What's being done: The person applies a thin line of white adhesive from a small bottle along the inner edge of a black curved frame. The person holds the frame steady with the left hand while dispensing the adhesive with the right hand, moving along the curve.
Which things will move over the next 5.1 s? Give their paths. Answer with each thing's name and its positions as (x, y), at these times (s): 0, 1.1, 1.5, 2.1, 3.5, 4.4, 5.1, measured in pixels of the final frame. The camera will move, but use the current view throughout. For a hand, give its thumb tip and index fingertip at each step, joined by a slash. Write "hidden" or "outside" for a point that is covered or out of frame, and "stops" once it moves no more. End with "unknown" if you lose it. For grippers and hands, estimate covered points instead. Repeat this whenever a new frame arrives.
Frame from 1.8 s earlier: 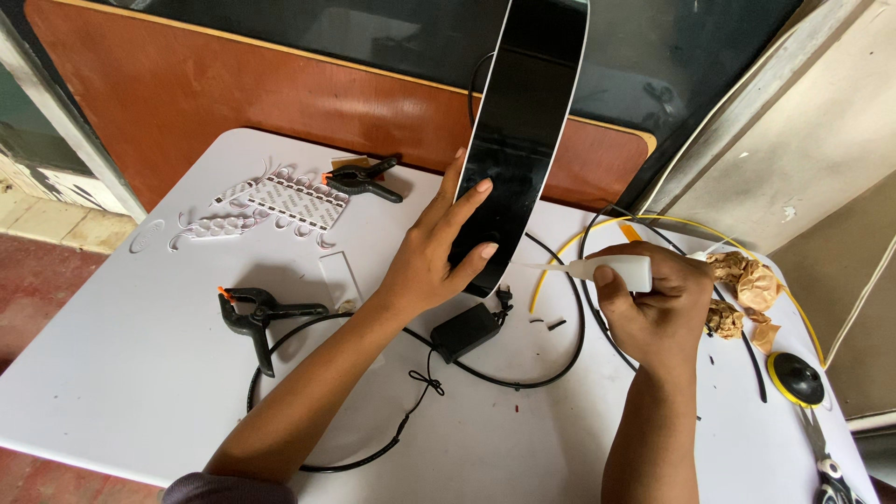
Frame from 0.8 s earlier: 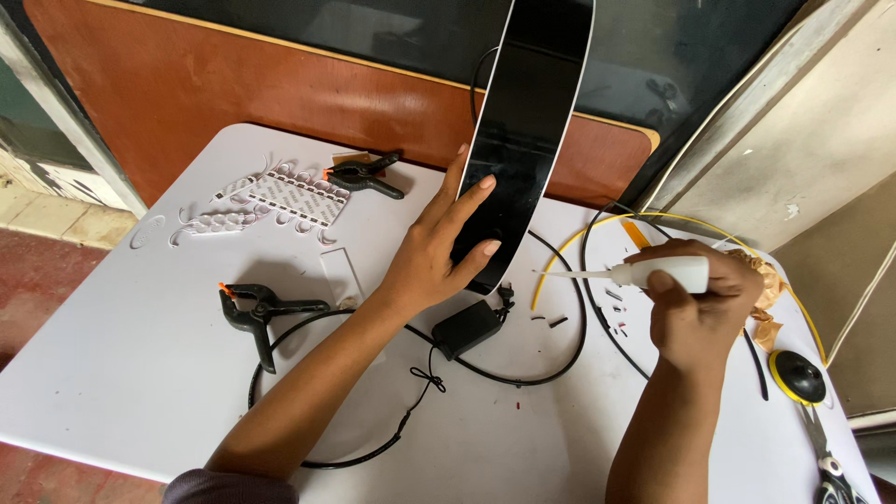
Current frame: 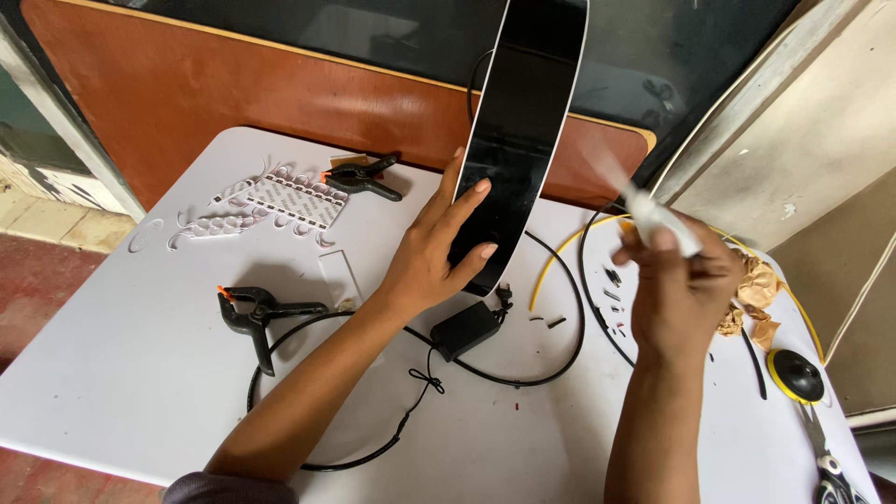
small white glue bottle with long nozzle: (661, 225) (537, 228) (536, 237) (531, 234) (648, 245) (635, 252) (636, 258)
left hand: (491, 242)/(485, 182) (430, 222)/(461, 167) (419, 265)/(454, 178) (456, 246)/(449, 159) (480, 230)/(469, 168) stops
right hand: (656, 230)/(647, 215) (515, 233)/(507, 217) (497, 258)/(498, 230) (507, 233)/(496, 233) (641, 240)/(634, 247) (625, 246)/(626, 238) (625, 248)/(620, 257)

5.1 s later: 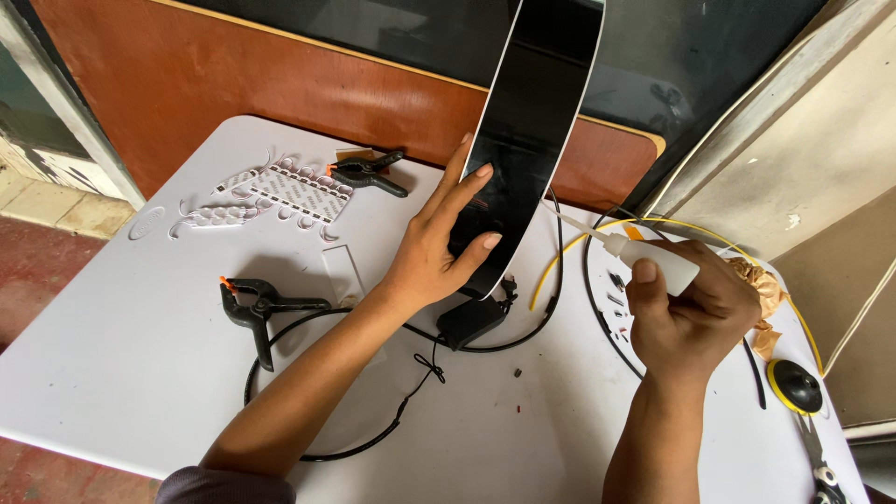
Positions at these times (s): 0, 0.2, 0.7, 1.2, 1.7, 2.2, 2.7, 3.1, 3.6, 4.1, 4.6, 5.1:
small white glue bottle with long nozzle: (655, 265) (653, 266) (645, 273) (632, 281) (606, 290) (590, 289) (698, 235) (601, 220) (546, 229) (541, 223) (646, 212) (687, 258)
left hand: (494, 231)/(488, 166) (494, 230)/(488, 167) (491, 230)/(486, 168) (491, 231)/(486, 168) (492, 229)/(489, 168) (493, 228)/(491, 167) (484, 223)/(489, 171) (487, 221)/(469, 145) (495, 264)/(465, 155) (478, 302)/(467, 167) (488, 238)/(458, 113) (492, 217)/(500, 148)
right hand: (646, 254)/(638, 263) (643, 257)/(634, 262) (636, 263)/(629, 279) (619, 273)/(617, 291) (583, 285)/(589, 291) (576, 286)/(573, 283) (692, 248)/(679, 237) (606, 227)/(585, 198) (546, 236)/(524, 228) (546, 226)/(549, 218) (644, 221)/(629, 207) (671, 257)/(671, 233)

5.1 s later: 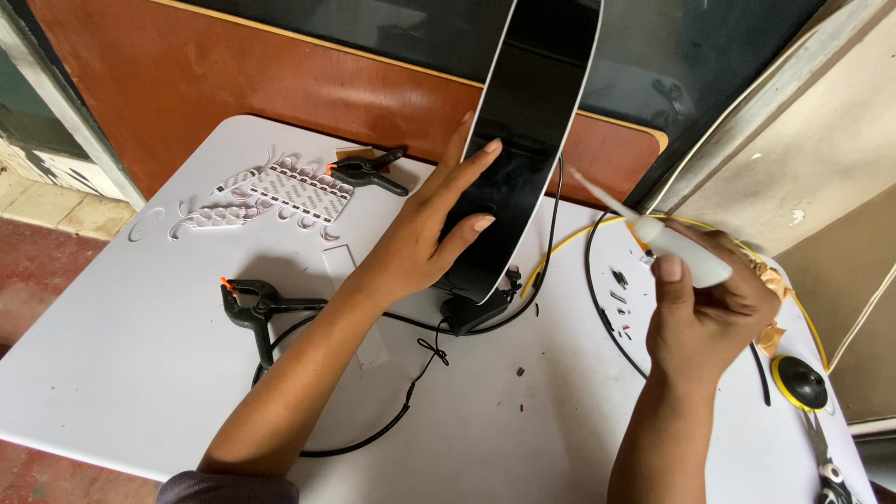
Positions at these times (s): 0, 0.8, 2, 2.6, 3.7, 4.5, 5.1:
small white glue bottle with long nozzle: (685, 253) (659, 257) (649, 275) (686, 251) (546, 228) (552, 224) (514, 269)
left hand: (488, 214)/(495, 144) (486, 218)/(493, 145) (487, 216)/(491, 144) (490, 216)/(493, 146) (498, 271)/(460, 149) (493, 264)/(454, 127) (489, 264)/(462, 137)
right hand: (669, 252)/(669, 228) (653, 251)/(632, 296) (640, 265)/(619, 275) (684, 257)/(660, 269) (535, 234)/(525, 198) (544, 224)/(528, 229) (505, 253)/(503, 263)

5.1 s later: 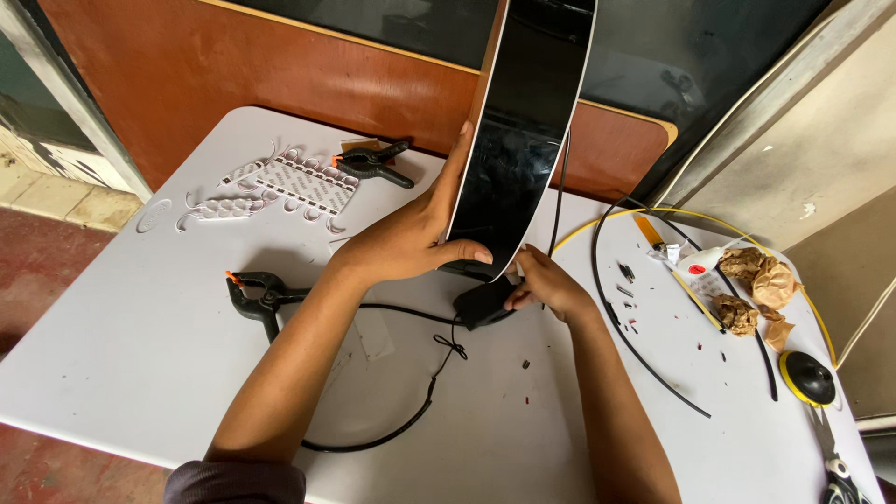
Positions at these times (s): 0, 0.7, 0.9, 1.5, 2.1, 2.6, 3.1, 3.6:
small white glue bottle with long nozzle: (519, 263) (631, 236) (657, 237) (687, 247) (654, 247) (643, 250) (648, 253) (653, 259)
black power adapter with cable: (486, 302) (507, 333) stops
left hand: (496, 258)/(470, 130) (516, 226)/(513, 159) (526, 218)/(503, 192) (510, 220)/(526, 179) stops
right hand: (511, 248)/(508, 257) (614, 253)/(609, 249) (665, 240)/(644, 219) (683, 242)/(657, 250) (645, 240)/(639, 240) (635, 245)/(633, 246) (643, 247)/(639, 255) (647, 251)/(643, 273)

